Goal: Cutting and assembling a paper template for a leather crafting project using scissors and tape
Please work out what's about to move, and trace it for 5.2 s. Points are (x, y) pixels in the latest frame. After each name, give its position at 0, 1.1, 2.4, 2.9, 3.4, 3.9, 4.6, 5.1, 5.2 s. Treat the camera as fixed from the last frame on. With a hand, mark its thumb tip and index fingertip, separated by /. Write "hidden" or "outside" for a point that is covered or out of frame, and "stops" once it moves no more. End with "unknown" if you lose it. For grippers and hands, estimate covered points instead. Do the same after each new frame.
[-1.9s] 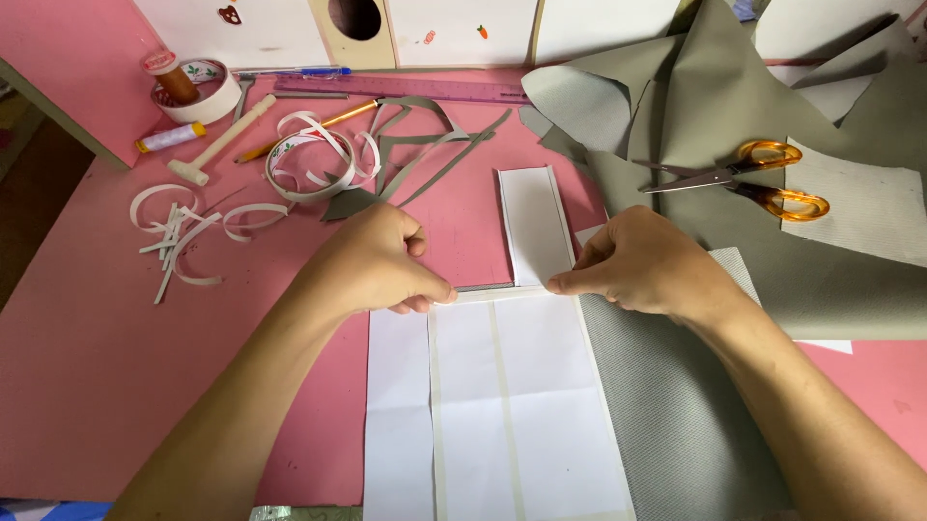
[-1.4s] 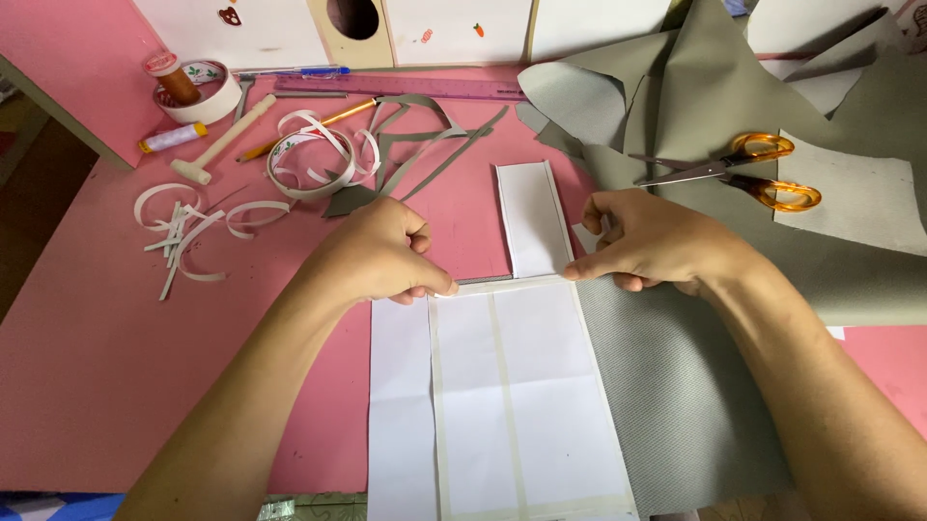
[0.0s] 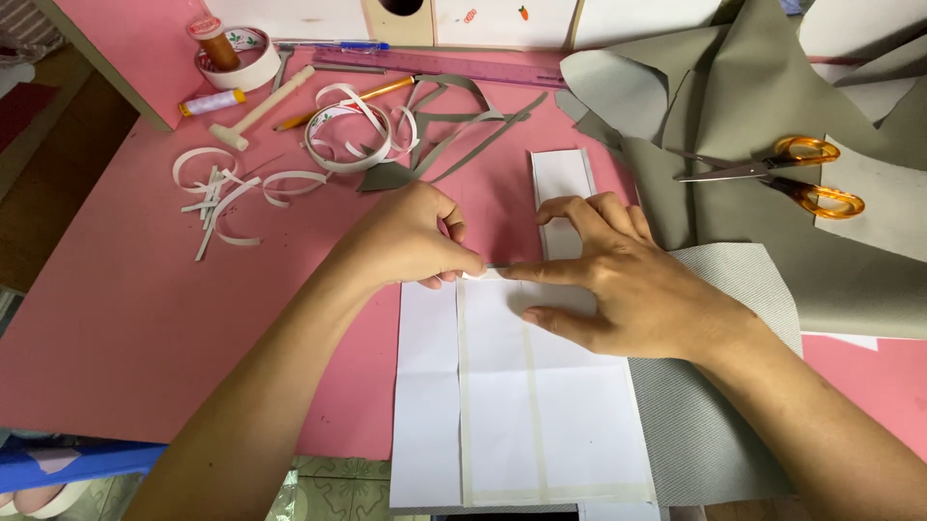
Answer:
cross-shaped white paper template backed with grey leather: (558, 362) (557, 365) (554, 378) (579, 384) (603, 377) (590, 377) (599, 379) (594, 361) (589, 347)
strip of white double-sided tape: (500, 274) (462, 276) hidden hidden hidden hidden hidden hidden hidden
left hand: (472, 272)/(447, 255) (443, 280)/(441, 249) (552, 266)/(561, 259) (593, 284)/(588, 281) (630, 282)/(613, 284) (647, 287)/(620, 271) (625, 264)/(604, 256) (159, 112)/(160, 148) (215, 128)/(203, 158)
right hand: (529, 323)/(503, 281) (493, 335)/(457, 277) (579, 318)/(576, 271) (598, 297)/(586, 273) (626, 270)/(609, 261) (600, 257)/(595, 251) (603, 251)/(604, 257) (628, 242)/(624, 251) (635, 228)/(649, 248)

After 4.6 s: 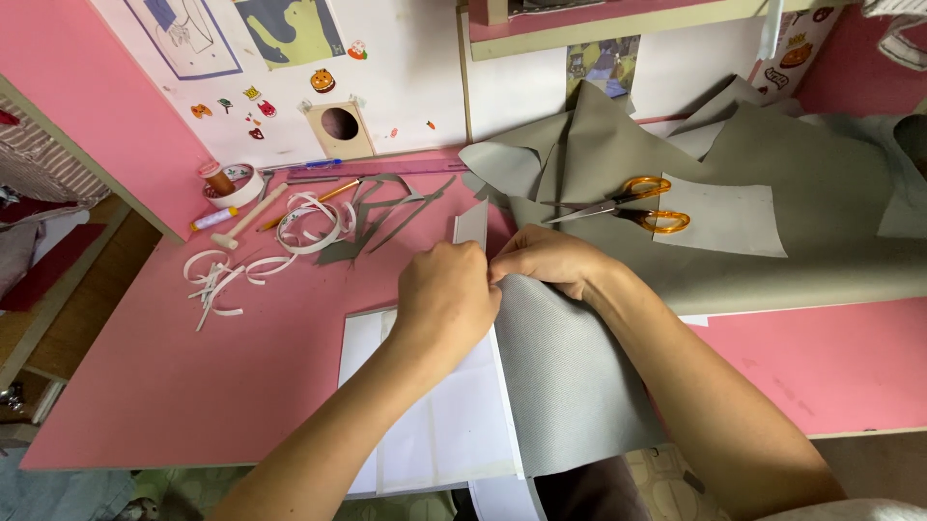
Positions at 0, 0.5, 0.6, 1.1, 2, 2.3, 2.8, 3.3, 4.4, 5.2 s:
cross-shaped white paper template backed with grey leather: (490, 376) (481, 361) (476, 351) (465, 384) (434, 352) (422, 361) (439, 359) (437, 344) (427, 339) (408, 317)
left hand: (480, 284)/(472, 281) (170, 230)/(169, 252) (208, 235)/(200, 256) (377, 324)/(360, 299) (388, 251)/(383, 283) (347, 234)/(410, 292) (452, 333)/(507, 324) (371, 380)/(429, 368) (385, 280)/(361, 230) (386, 254)/(408, 236)
right hand: (487, 281)/(490, 286) (488, 269)/(491, 277) (492, 259)/(506, 272) (541, 326)/(537, 326) (521, 341)/(499, 315) (541, 346)/(510, 305) (563, 341)/(516, 292) (558, 338)/(517, 293) (532, 297)/(525, 295) (391, 289)/(375, 259)

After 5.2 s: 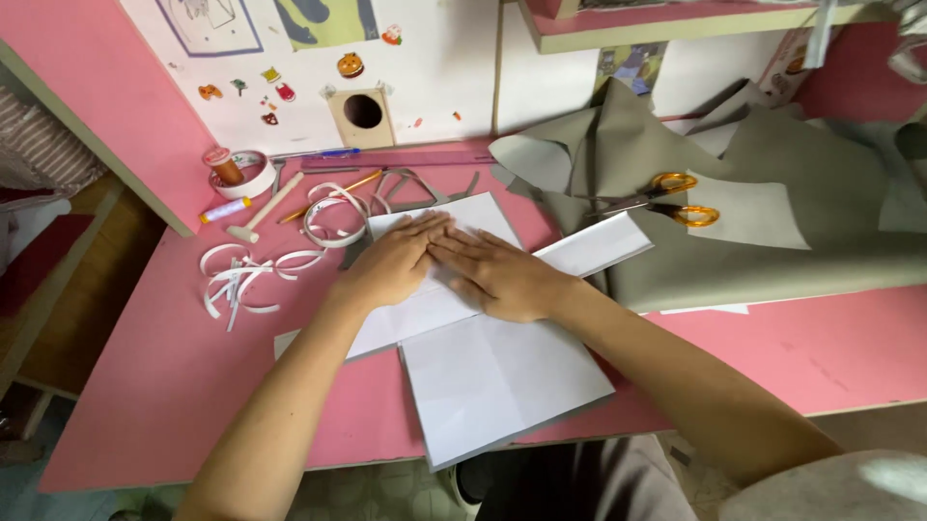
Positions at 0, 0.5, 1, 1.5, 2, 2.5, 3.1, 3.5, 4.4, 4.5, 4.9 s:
cross-shaped white paper template backed with grey leather: (461, 311) (470, 303) (470, 303) (470, 303) (470, 303) (470, 303) (470, 312) (477, 306) (515, 344) (516, 343) (499, 340)
left hand: (431, 247)/(450, 228) (433, 246)/(452, 223) (432, 242)/(451, 222) (433, 243)/(453, 223) (436, 242)/(453, 221) (449, 296)/(468, 269) (496, 508)/(521, 394) (465, 396)/(490, 365) (439, 336)/(391, 305) (453, 359)/(420, 329) (460, 386)/(437, 329)
right hand: (455, 284)/(433, 253) (448, 464)/(391, 425) (445, 325)/(420, 276) (525, 496)/(476, 480) (408, 517)/(361, 404) (498, 432)/(452, 415) (599, 326)/(574, 312) (645, 302)/(630, 287) (637, 329)/(687, 258) (636, 331)/(688, 256) (733, 295)/(701, 260)

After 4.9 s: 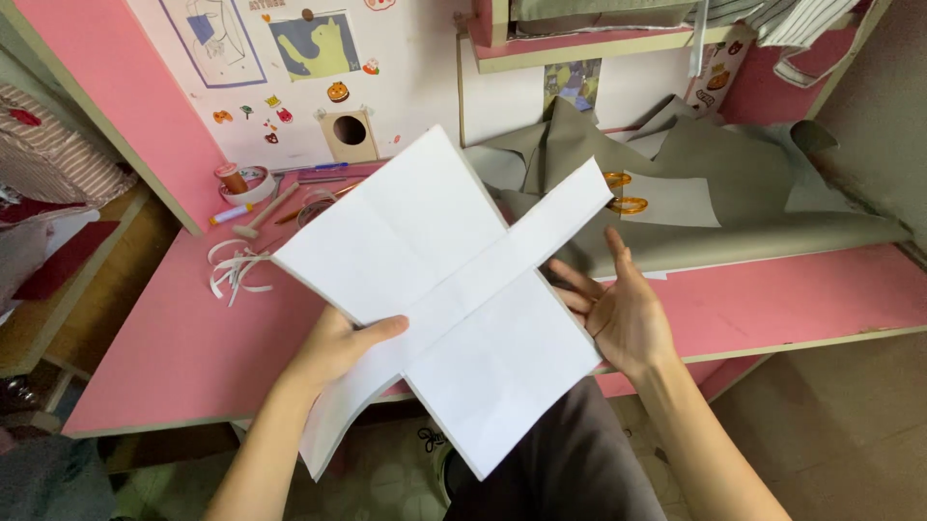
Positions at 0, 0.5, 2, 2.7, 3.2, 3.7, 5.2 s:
cross-shaped white paper template backed with grey leather: (452, 304) (407, 275) (501, 273) (501, 281) (475, 286) (468, 279) (465, 270)
left hand: (411, 326)/(397, 288) (364, 312)/(361, 295) (473, 269)/(472, 240) (514, 283)/(484, 238) (488, 374)/(421, 267) (458, 438)/(486, 326) (492, 322)/(481, 312)
right hand: (627, 251)/(613, 232) (562, 313)/(543, 290) (530, 228)/(489, 234) (555, 242)/(504, 240) (582, 287)/(568, 286) (601, 222)/(551, 238) (529, 295)/(571, 245)

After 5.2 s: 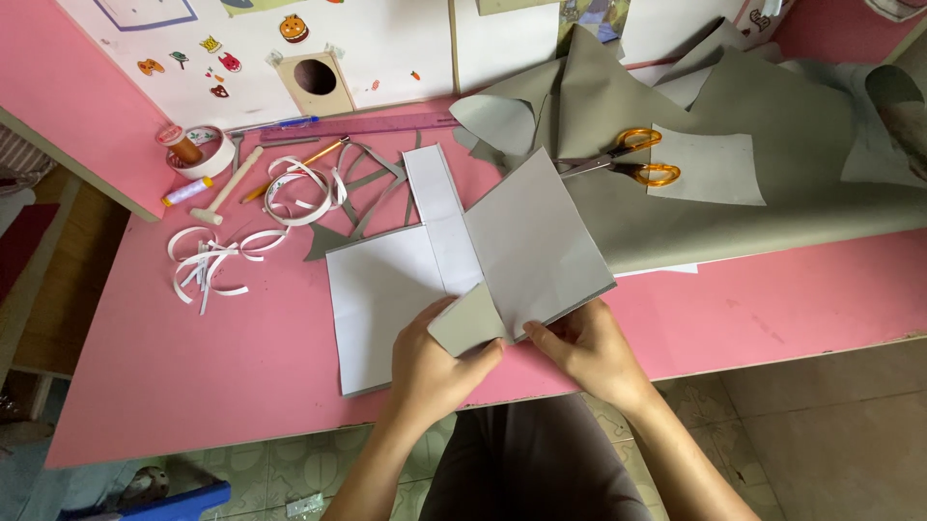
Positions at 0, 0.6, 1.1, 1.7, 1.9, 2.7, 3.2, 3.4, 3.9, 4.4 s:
left hand: (497, 343)/(484, 329) (495, 341)/(485, 327) (512, 349)/(501, 355) (478, 365)/(499, 364) (478, 368)/(501, 363) (519, 389)/(533, 368) (501, 335)/(516, 344) (496, 327)/(505, 327) (497, 357)/(498, 330) (486, 352)/(489, 339)
right hand: (540, 315)/(590, 248) (523, 365)/(522, 335) (512, 368)/(517, 341) (526, 373)/(511, 343) (528, 379)/(504, 336) (544, 354)/(554, 312) (594, 303)/(620, 267) (562, 304)/(595, 257) (518, 356)/(510, 336) (518, 361)/(512, 317)

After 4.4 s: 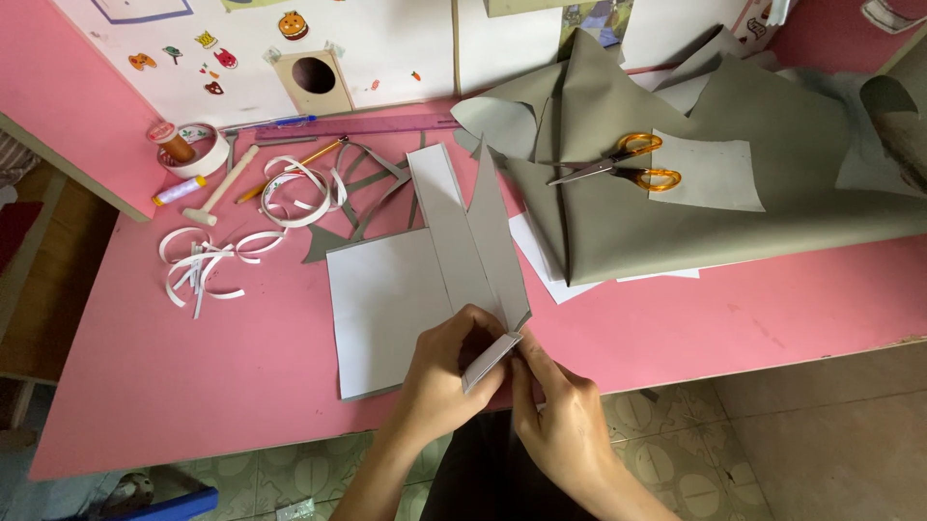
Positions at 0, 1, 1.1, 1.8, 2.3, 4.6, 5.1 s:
cross-shaped white paper template backed with grey leather: (461, 282) (459, 274) (459, 275) (459, 276) (460, 279) (475, 295) (475, 295)
left hand: (493, 357)/(496, 344) (515, 330)/(509, 334) (514, 329)/(509, 333) (526, 337)/(515, 344) (528, 333)/(525, 339) (274, 268)/(273, 298) (188, 133)/(192, 117)
right hand: (524, 366)/(519, 321) (531, 387)/(544, 303) (527, 396)/(538, 304) (550, 373)/(540, 310) (543, 361)/(545, 320) unknown

